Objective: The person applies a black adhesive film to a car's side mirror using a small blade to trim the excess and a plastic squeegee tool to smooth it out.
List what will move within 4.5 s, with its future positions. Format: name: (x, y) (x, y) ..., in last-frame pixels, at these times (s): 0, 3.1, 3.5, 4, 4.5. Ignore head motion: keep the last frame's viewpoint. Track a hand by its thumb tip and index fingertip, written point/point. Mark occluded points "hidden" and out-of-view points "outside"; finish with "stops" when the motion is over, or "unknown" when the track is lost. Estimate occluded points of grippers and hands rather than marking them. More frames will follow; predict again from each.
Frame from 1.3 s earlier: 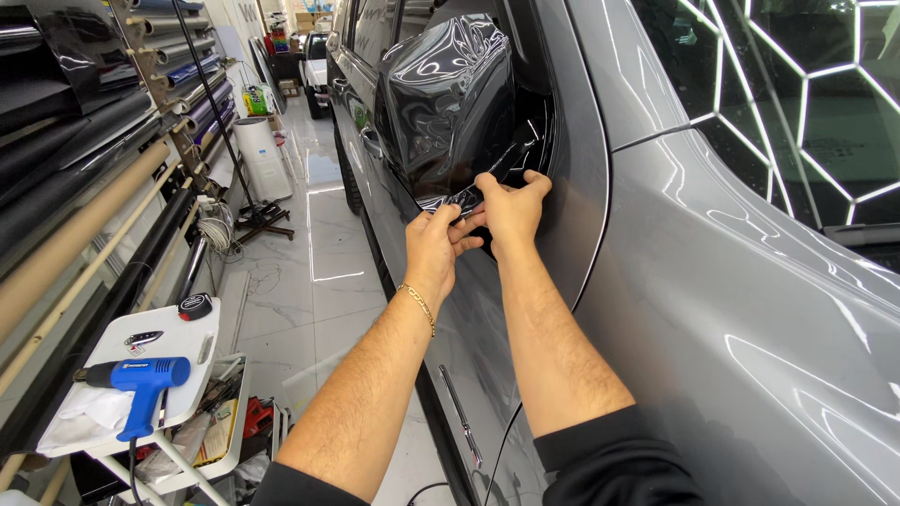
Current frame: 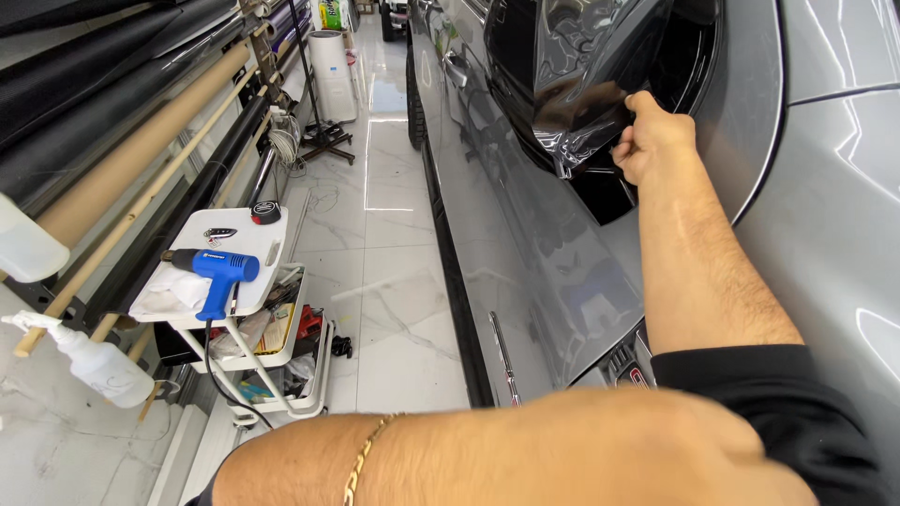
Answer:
pink plastic squeegee tool: hidden hidden hidden (593, 306) (713, 206)
left hand: outside (253, 348)/(260, 346) unknown

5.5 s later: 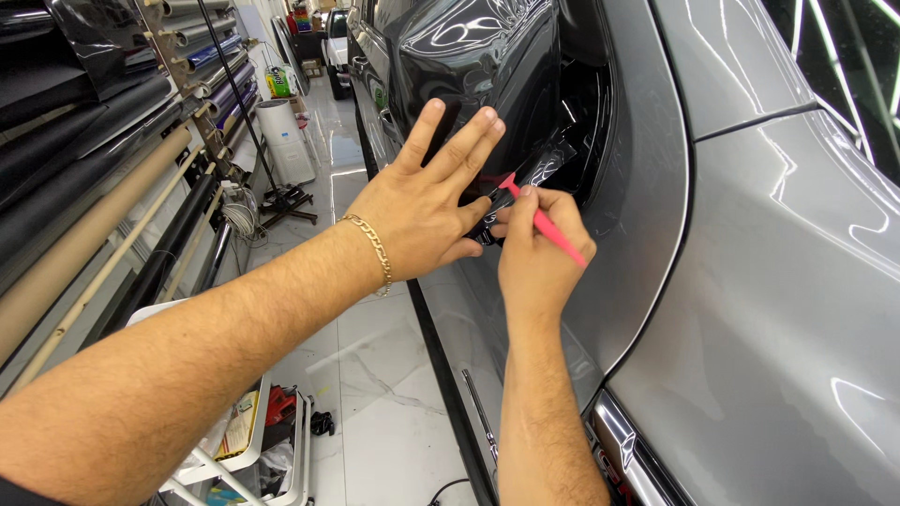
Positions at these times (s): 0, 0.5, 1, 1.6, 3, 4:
black vinyl film: (485, 77) (473, 84) (474, 78) (478, 56) (467, 57) (467, 78)
pink plastic squeegee tool: (543, 221) (598, 159) (598, 161) (562, 181) (540, 69) (518, 131)
left hand: (480, 253)/(480, 195) (519, 239)/(497, 157) (525, 233)/(503, 152) (515, 217)/(514, 156) (493, 253)/(504, 179) (458, 300)/(446, 232)
right hand: (529, 189)/(518, 200) (562, 140)/(554, 150) (578, 139)/(569, 145) (561, 159)/(572, 132) (530, 38)/(526, 44) (487, 111)/(493, 112)

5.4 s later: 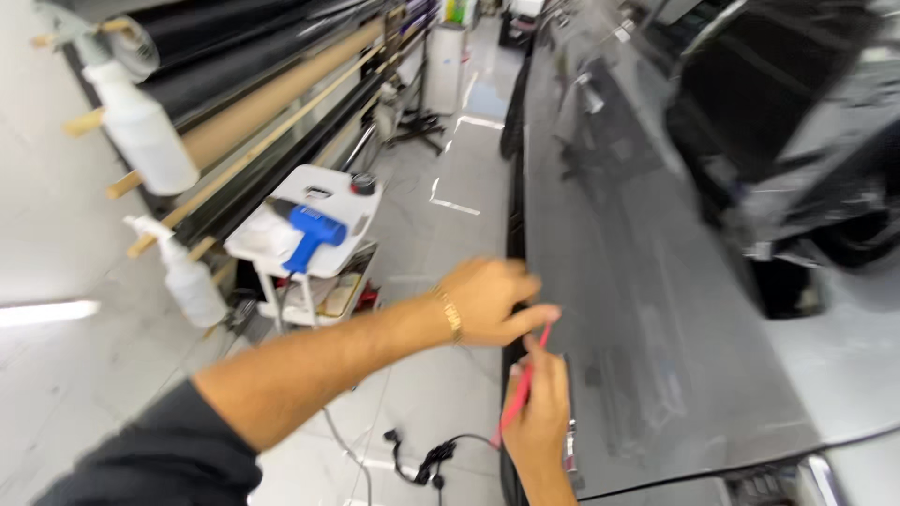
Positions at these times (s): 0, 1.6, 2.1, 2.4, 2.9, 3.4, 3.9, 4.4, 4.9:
black vinyl film: (823, 176) (823, 176) (823, 176) (823, 176) (823, 176) outside outside outside outside
pink plastic squeegee tool: (523, 387) (297, 233) stops

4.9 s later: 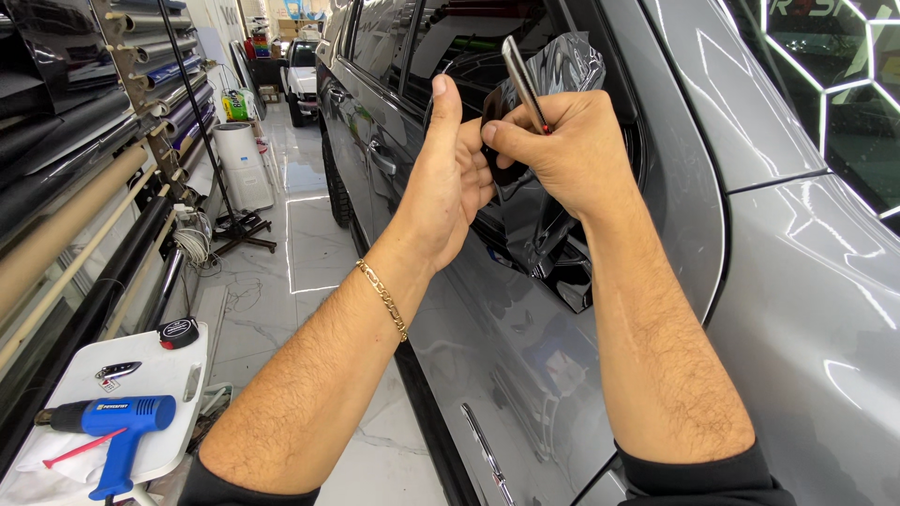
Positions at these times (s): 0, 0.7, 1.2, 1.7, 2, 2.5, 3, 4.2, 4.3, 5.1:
black vinyl film: (546, 84) (545, 81) (522, 135) (532, 131) (534, 129) (532, 124) (532, 129) (533, 138) (535, 139) (559, 142)
silver snap-off knife: (525, 89) (508, 87) (551, 139) (540, 167) (511, 174) (502, 162) (500, 156) (596, 177) (616, 190) (719, 226)
clear plastic film liner: hidden hidden hidden hidden hidden hidden hidden hidden (597, 154) (644, 169)
left hand: (431, 83)/(495, 162) (420, 82)/(519, 144) (475, 116)/(482, 126) (448, 102)/(491, 124) (438, 102)/(495, 128) (402, 95)/(504, 131) (398, 92)/(506, 130) (477, 116)/(484, 133) (476, 117)/(483, 131) (533, 143)/(467, 60)
right hand: (484, 131)/(497, 151) (480, 122)/(493, 156) (547, 193)/(530, 174) (552, 184)/(546, 216) (531, 190)/(529, 217) (523, 181)/(524, 203) (520, 172)/(523, 195) (590, 195)/(567, 231) (581, 206)/(576, 242) (651, 234)/(669, 260)

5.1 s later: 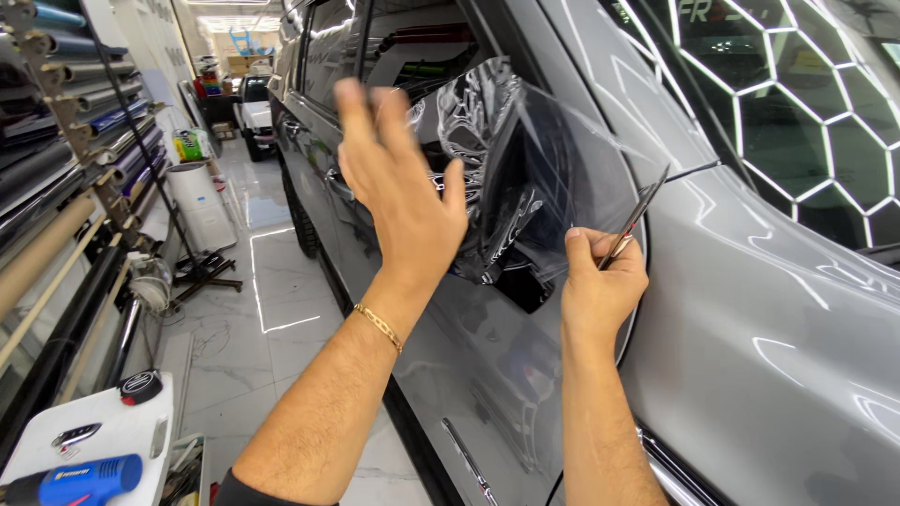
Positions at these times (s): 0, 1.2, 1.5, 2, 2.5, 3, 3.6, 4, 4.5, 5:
silver snap-off knife: (633, 221) (550, 323) (558, 302) (538, 241) (536, 163) (551, 148) (544, 149) (540, 142) stops
clear plastic film liner: (570, 176) (344, 171) (411, 161) (411, 155) (389, 200) hidden hidden hidden hidden hidden
left hand: (461, 162)/(385, 95) (360, 187)/(339, 161) (433, 145)/(414, 131) (429, 156)/(347, 77) (513, 71)/(469, 51) (532, 118)/(502, 89) (550, 59)/(486, 50) (522, 102)/(479, 71) stops
right hand: (579, 234)/(596, 256) (551, 357)/(546, 394) (557, 355)/(535, 336) (526, 268)/(527, 232) (534, 178)/(531, 148) (551, 161)/(536, 134) (543, 157)/(524, 136) (540, 150)/(523, 132) (538, 150)/(520, 134) (532, 149)/(516, 139)

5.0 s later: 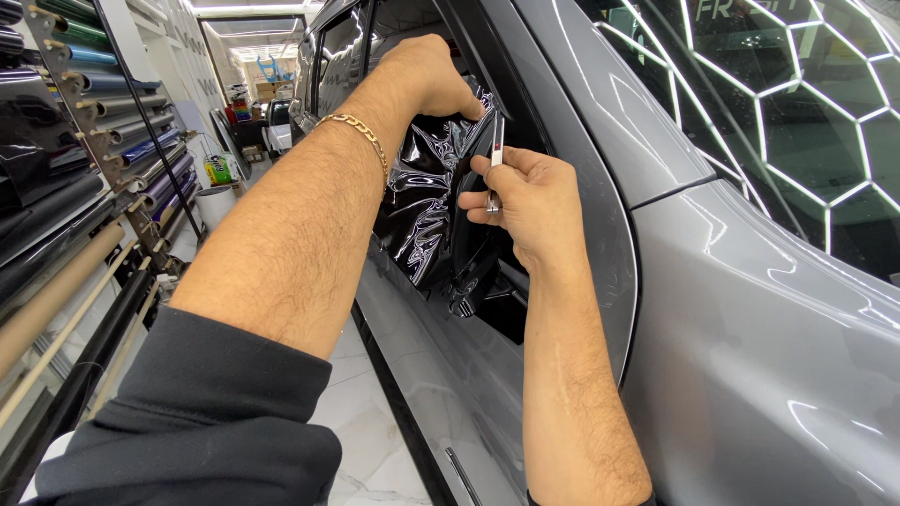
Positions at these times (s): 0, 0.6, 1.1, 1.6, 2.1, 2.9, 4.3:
silver snap-off knife: (496, 157) (494, 154) (491, 155) (488, 158) (482, 169) (475, 186) (462, 232)
right hand: (487, 168)/(474, 158) (480, 160)/(476, 161) (475, 161)/(472, 163) (474, 165)/(469, 164) (477, 186)/(458, 178) (462, 197)/(449, 188) (463, 254)/(437, 220)

